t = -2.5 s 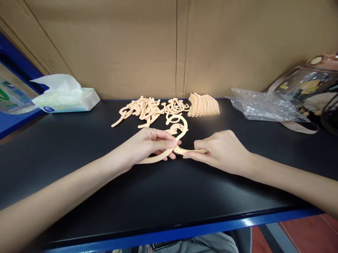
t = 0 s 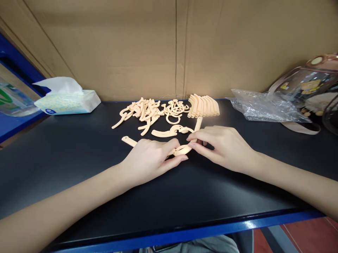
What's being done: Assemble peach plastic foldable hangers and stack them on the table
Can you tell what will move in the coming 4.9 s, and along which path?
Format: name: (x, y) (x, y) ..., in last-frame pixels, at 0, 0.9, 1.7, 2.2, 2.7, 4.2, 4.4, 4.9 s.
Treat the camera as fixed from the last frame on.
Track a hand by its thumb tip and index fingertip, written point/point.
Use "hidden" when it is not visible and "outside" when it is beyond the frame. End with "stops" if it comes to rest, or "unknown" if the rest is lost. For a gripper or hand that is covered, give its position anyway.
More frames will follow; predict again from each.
peach foldable hanger body with hook: (181, 150) (209, 141) (205, 134) (210, 128) (213, 126) (208, 131) (207, 131) (205, 133)
peach hanger end piece: (167, 134) (167, 134) (169, 133) (170, 131) (167, 127) (172, 145) (171, 146) (172, 149)
left hand: (184, 157)/(173, 155) (182, 151)/(183, 146) (169, 137)/(169, 133) (167, 133)/(170, 131) (168, 130)/(156, 142) (178, 148)/(170, 149) (177, 148)/(168, 151) (176, 151)/(167, 154)
right hand: (192, 144)/(190, 143) (210, 128)/(204, 128) (195, 147)/(199, 146) (194, 145)/(196, 141) (193, 140)/(198, 135) (193, 149)/(184, 142) (192, 149)/(184, 143) (192, 151)/(187, 149)

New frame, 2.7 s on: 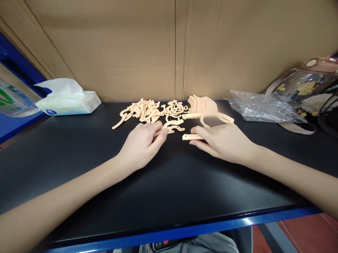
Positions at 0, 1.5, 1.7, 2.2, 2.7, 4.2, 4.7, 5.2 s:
peach foldable hanger body with hook: (211, 126) (207, 131) (206, 131) (204, 132) (203, 136) stops
peach hanger end piece: (167, 126) (171, 144) (171, 145) (171, 148) (172, 151) (170, 156) (169, 155) (172, 147)
left hand: (168, 130)/(156, 141) (178, 147)/(169, 149) (177, 148)/(168, 150) (175, 150)/(166, 153) (177, 151)/(166, 153) (176, 156)/(168, 159) (172, 153)/(169, 157) (170, 155)/(172, 155)
right hand: (192, 140)/(197, 135) (192, 148)/(183, 142) (191, 149)/(183, 143) (191, 150)/(186, 148) (190, 153)/(187, 152) (189, 156)/(184, 154) (200, 126)/(198, 132) (201, 124)/(192, 120)

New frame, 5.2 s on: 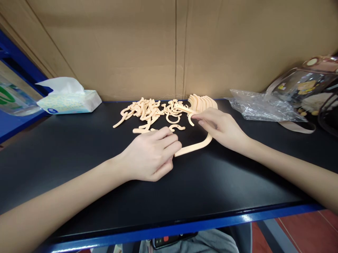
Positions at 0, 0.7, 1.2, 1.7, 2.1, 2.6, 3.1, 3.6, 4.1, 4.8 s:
peach foldable hanger body with hook: (202, 134) (200, 131) (198, 132) (188, 143) (185, 143) (173, 147) (167, 149) (166, 147) (167, 149) (167, 150)
peach hanger end piece: (172, 145) (176, 135) (192, 143) (180, 142) (174, 139) (168, 135) hidden hidden hidden hidden
peach hanger end piece: (172, 128) (172, 128) (172, 128) (172, 128) (172, 128) (172, 128) (172, 128) (176, 131) (179, 134) (210, 142)
left hand: (170, 153)/(173, 153) (173, 148)/(177, 146) (177, 154)/(187, 152) (170, 139)/(179, 134) (166, 136)/(169, 132) (172, 138)/(173, 127) (170, 133)/(168, 126) (168, 133)/(168, 127) (171, 134)/(171, 128) (167, 137)/(173, 132)
right hand: (201, 122)/(192, 119) (202, 121)/(194, 117) (198, 126)/(192, 122) (192, 142)/(185, 139) (191, 146)/(184, 140) (188, 159)/(179, 146) (194, 134)/(186, 131) (191, 136)/(188, 135) (191, 138)/(191, 137) (204, 130)/(198, 137)

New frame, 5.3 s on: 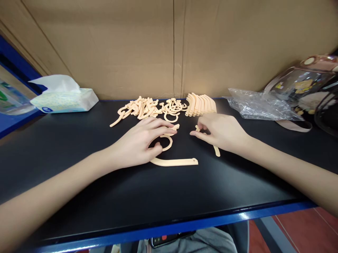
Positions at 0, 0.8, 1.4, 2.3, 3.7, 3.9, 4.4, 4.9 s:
peach foldable hanger body with hook: (163, 149) (169, 143) (166, 139) (168, 135) stops
peach hanger end piece: (212, 142) (199, 134) (193, 131) (194, 133) stops
left hand: (158, 144)/(176, 136) (173, 153)/(179, 153) (177, 146)/(167, 149) (177, 142)/(178, 144) stops
right hand: (194, 131)/(202, 130) (198, 135)/(200, 137) (197, 136)/(199, 136) (190, 135)/(189, 140) (187, 136)/(194, 143) stops

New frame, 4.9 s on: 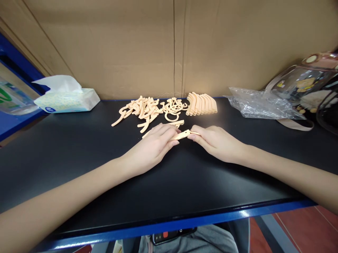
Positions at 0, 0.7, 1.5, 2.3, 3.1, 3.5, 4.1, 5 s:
peach foldable hanger body with hook: (170, 134) (171, 135) (172, 139) (173, 141) (164, 147) (162, 149) (169, 155) (172, 143)
peach hanger end piece: (195, 134) (195, 137) (198, 143) (200, 144) (201, 155) (192, 156) (181, 157) (184, 143)
left hand: (178, 142)/(180, 143) (179, 144)/(181, 143) (180, 148)/(181, 149) (180, 150)/(180, 152) (169, 141)/(175, 136) (167, 134)/(172, 133) (165, 131)/(169, 133) (161, 134)/(173, 133)
right hand: (189, 135)/(195, 142) (191, 139)/(196, 138) (188, 147)/(197, 142) (188, 148)/(202, 145) (194, 159)/(196, 156) (194, 164)/(191, 165) (192, 178)/(196, 169) (195, 139)/(188, 140)

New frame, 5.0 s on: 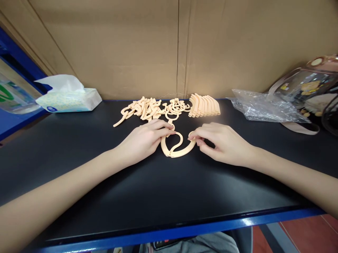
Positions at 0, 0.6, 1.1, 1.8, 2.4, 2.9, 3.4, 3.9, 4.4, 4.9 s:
peach foldable hanger body with hook: (175, 145) (185, 152) (184, 151) (144, 143) (138, 141) stops
left hand: (164, 135)/(176, 135) (170, 153)/(184, 140) (183, 167)/(185, 135) (142, 151)/(147, 134) (147, 121)/(140, 120) (146, 117)/(142, 120) (148, 119)/(144, 122) (148, 119)/(142, 122) (147, 122)/(135, 128) (151, 122)/(141, 128)
right hand: (199, 141)/(191, 142) (192, 148)/(189, 144) (193, 142)/(187, 138) (193, 144)/(189, 145) (193, 145)/(189, 146) stops

